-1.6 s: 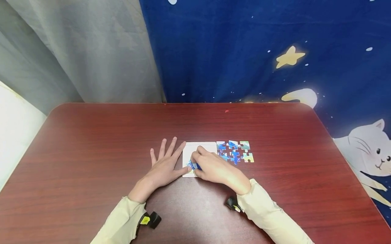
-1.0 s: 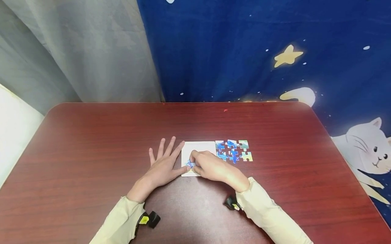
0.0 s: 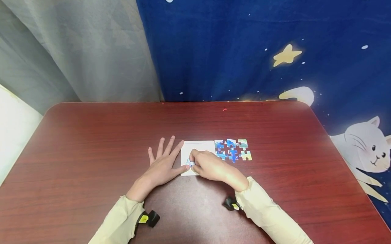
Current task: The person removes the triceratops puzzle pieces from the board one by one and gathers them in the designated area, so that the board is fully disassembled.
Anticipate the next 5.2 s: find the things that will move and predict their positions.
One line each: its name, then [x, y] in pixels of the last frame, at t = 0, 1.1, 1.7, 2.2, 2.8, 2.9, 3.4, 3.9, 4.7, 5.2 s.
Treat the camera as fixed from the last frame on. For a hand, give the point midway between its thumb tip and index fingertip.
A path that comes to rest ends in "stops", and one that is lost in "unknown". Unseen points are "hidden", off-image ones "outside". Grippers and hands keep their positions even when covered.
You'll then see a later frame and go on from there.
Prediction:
puzzle piece with light blue and green: [189, 164] [189, 164] [189, 165] [189, 166] [189, 166] [189, 166] [189, 166] [190, 166] [202, 161] [229, 158]

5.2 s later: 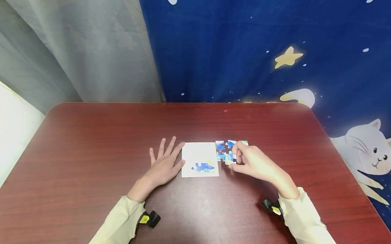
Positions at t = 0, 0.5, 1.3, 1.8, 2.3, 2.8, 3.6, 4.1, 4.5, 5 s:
puzzle piece with light blue and green: [230, 159] [230, 169] [226, 170] [224, 170] [223, 170] [223, 170] [223, 169] [223, 168] hidden hidden
right hand: [229, 163] [230, 173] [225, 173] [222, 173] [221, 173] [221, 173] [221, 171] [209, 169] [202, 170] [202, 171]

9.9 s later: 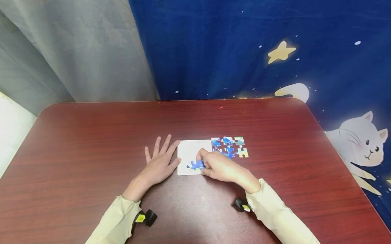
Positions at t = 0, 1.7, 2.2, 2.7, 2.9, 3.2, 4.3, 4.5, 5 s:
mostly dark blue puzzle piece: [196, 165] [192, 169] [192, 170] [193, 171] [193, 171] [192, 171] [203, 163] [204, 164] [223, 161]
right hand: [195, 167] [193, 168] [189, 171] [190, 173] [190, 174] [190, 173] [200, 166] [202, 167] [220, 164]

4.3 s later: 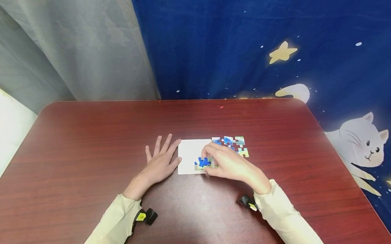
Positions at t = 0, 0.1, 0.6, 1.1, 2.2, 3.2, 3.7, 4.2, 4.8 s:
mostly dark blue puzzle piece: [204, 163] [205, 164] [224, 160] [234, 161] [234, 164] stops
right hand: [201, 166] [202, 166] [221, 163] [232, 165] [233, 166] [233, 167] [232, 168] [232, 168] [219, 165]

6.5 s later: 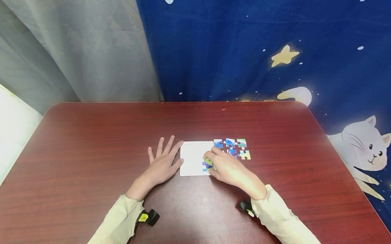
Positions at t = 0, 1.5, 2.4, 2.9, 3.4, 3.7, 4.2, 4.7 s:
green puzzle piece with blue tail: [208, 165] [208, 165] [208, 166] [208, 166] [210, 167] [218, 163] [246, 167] [250, 168]
right hand: [203, 166] [203, 167] [203, 168] [203, 168] [206, 170] [214, 164] [242, 167] [246, 169]

